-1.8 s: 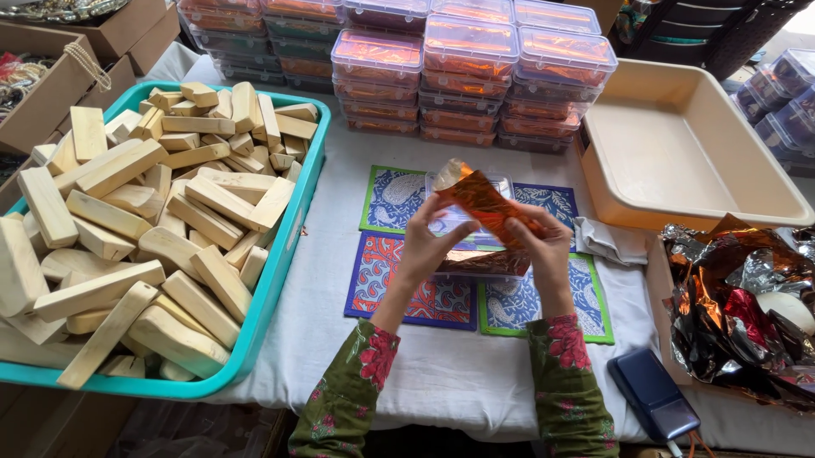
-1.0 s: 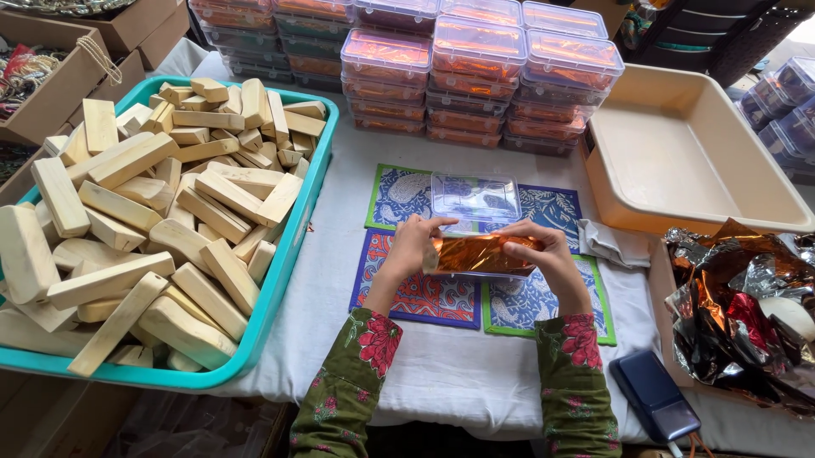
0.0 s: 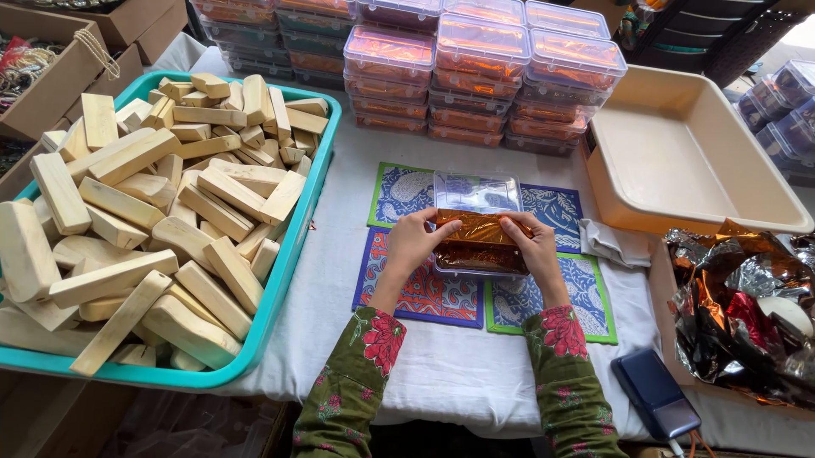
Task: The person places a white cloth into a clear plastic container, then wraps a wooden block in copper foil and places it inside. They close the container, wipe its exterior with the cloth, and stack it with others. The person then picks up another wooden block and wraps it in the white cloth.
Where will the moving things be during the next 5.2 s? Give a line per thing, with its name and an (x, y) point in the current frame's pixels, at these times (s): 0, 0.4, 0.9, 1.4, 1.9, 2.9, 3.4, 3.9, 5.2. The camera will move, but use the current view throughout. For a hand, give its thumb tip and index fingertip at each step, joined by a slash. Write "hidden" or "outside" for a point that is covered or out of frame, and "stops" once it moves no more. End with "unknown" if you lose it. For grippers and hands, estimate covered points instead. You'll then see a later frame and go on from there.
left hand: (460, 226)/(444, 222) (459, 231)/(443, 222) (454, 234)/(438, 215) (465, 236)/(465, 229) (465, 235)/(463, 226) (444, 233)/(451, 213) (459, 266)/(453, 208) (454, 252)/(451, 220) (439, 237)/(431, 225)
right hand: (504, 223)/(498, 216) (501, 224)/(495, 219) (494, 229)/(498, 219) (495, 230)/(500, 224) (517, 233)/(514, 221) (520, 235)/(520, 216) (529, 215)/(536, 205) (525, 234)/(544, 200) (526, 243)/(530, 218)

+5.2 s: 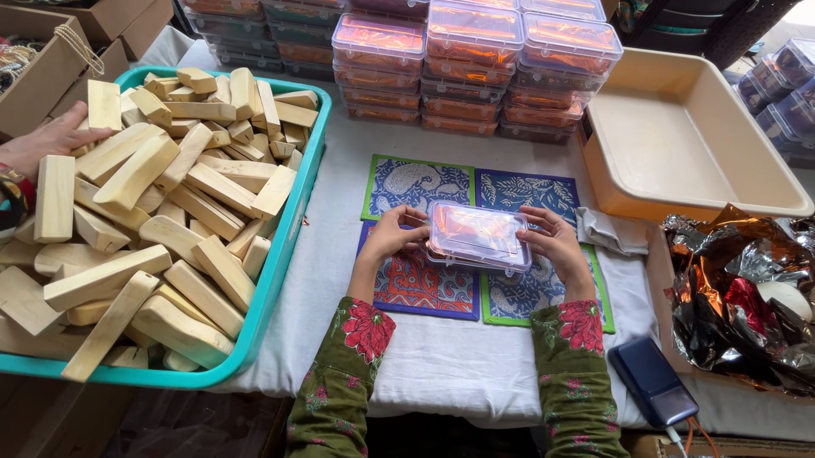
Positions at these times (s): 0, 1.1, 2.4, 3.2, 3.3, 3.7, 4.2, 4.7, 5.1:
left hand: (431, 230)/(423, 218) (434, 248)/(425, 212) (430, 234)/(422, 200) (433, 245)/(434, 208) stops
right hand: (518, 233)/(522, 208) (514, 229)/(517, 208) (504, 221)/(507, 203) (499, 228)/(499, 208) (494, 243)/(499, 207) (491, 275)/(497, 206) (491, 278)/(496, 208) (494, 280)/(498, 208) (490, 274)/(496, 208)

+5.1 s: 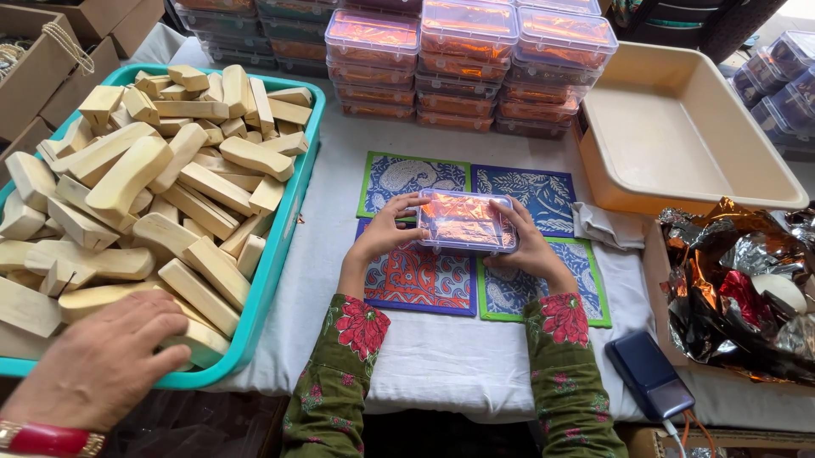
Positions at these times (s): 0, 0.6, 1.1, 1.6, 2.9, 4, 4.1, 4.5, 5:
copper foil-wrapped block: (465, 209) (463, 209) (463, 209) hidden hidden (463, 211) (465, 212) (472, 215) (481, 219)
clear plastic container with hinged lid: (466, 221) (463, 222) (463, 222) (463, 222) (471, 224) (474, 227) (469, 227) (487, 229) (480, 233)
white cloth: (607, 226) (605, 226) (543, 196) (474, 221) (433, 212) (500, 196) (475, 205) (426, 222) (534, 196)
left hand: (429, 239)/(429, 198) (415, 202)/(412, 185) (419, 196)/(420, 184) (461, 219)/(457, 208) (412, 190)/(417, 197) (431, 196)/(459, 200) (430, 196)/(461, 202) (436, 214)/(452, 190) (462, 222)/(470, 195)
right hand: (485, 269)/(491, 203) (581, 227)/(603, 208) (555, 193)/(562, 189) (493, 220)/(479, 207) (419, 226)/(428, 192) (503, 198)/(529, 177) (482, 206)/(502, 177) (423, 231)/(445, 190) (521, 198)/(523, 181)

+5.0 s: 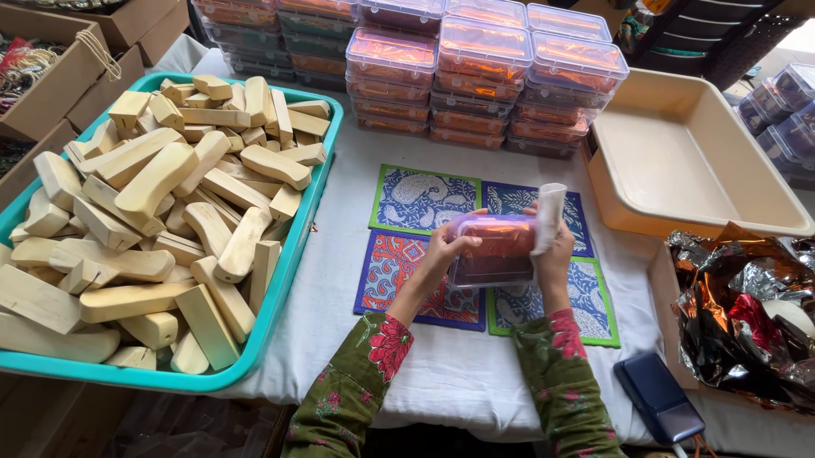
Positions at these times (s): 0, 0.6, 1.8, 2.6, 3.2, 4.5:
copper foil-wrapped block: (494, 237) (491, 221) hidden (474, 218) (473, 206) (446, 200)
clear plastic container with hinged lid: (493, 251) (493, 235) (495, 260) (477, 231) (476, 219) (451, 211)
white cloth: (549, 216) (548, 221) (516, 218) (516, 230) (585, 241) (621, 236)
left hand: (476, 238)/(485, 212) (434, 210)/(472, 206) (473, 228)/(506, 236) (426, 205)/(469, 205) (435, 209)/(450, 196) (410, 199)/(435, 189)
right hand: (535, 217)/(537, 201) (546, 213)/(536, 204) (530, 216)/(546, 183) (524, 216)/(517, 208) (600, 235)/(622, 231) (456, 259)/(465, 228)

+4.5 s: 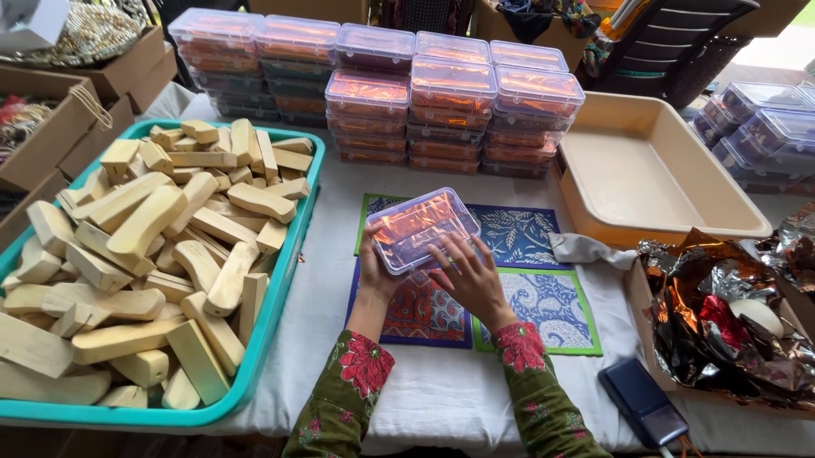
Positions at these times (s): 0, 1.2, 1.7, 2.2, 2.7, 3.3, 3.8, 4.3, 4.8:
copper foil-wrapped block: (416, 220) (347, 34) (355, 38) (359, 39) (356, 59) stops
clear plastic container with hinged lid: (423, 230) (348, 50) (356, 50) (359, 51) (355, 71) stops
white cloth: (591, 251) (591, 251) (591, 251) (591, 251) (591, 251) (584, 253) (473, 261) stops
left hand: (377, 222)/(403, 211) (471, 274)/(467, 251) (463, 268)/(462, 251) (462, 270)/(462, 251) (444, 272)/(450, 262) (452, 274)/(454, 262) (422, 239)/(431, 235) (480, 277)/(463, 240) (446, 252)/(446, 248)
right hand: (428, 276)/(432, 246) (348, 65)/(335, 41) (355, 60)/(343, 39) (357, 68)/(346, 37) (345, 141)/(350, 125) (535, 245)/(552, 238) (514, 239)/(511, 223) (479, 251)/(483, 226) (498, 242)/(494, 232)

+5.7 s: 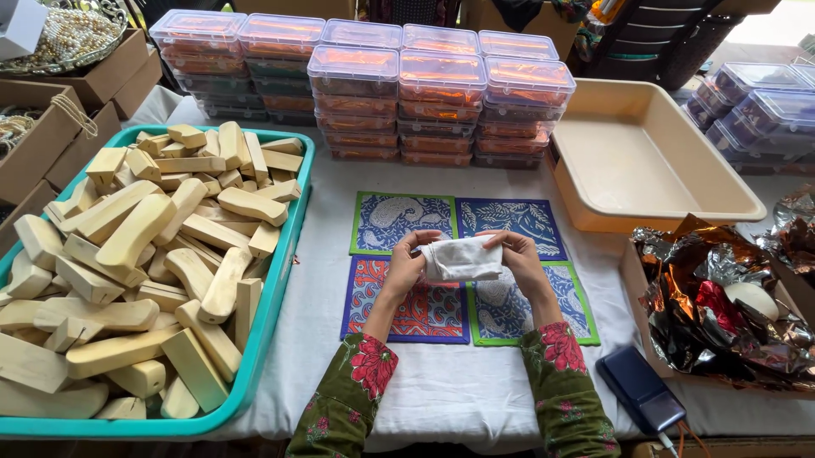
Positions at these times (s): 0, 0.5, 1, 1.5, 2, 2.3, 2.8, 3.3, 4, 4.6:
white cloth: (461, 260) (459, 269) (460, 270) (457, 270) (469, 269) (470, 268) (446, 247) (450, 253) (481, 240) (517, 239)
curved wooden block: (252, 206) (252, 206) (252, 206) (252, 206) (252, 206) (252, 206) (252, 206) (252, 206) (258, 207) (380, 222)
left hand: (430, 252)/(439, 234) (424, 247)/(424, 231) (449, 287)/(452, 275) (438, 294)/(442, 289) (462, 292)/(453, 282) (473, 297)/(453, 273) (448, 251)/(438, 236) (451, 246)/(433, 221) (258, 191)/(275, 182) (390, 226)/(377, 208)
right hand: (489, 247)/(484, 247) (501, 248)/(483, 237) (475, 268)/(469, 257) (475, 271)/(470, 260) (475, 257)/(486, 239) (476, 258)/(483, 240) (497, 244)/(553, 216) (458, 240)/(454, 231) (506, 225)/(483, 218) (536, 230)/(522, 215)

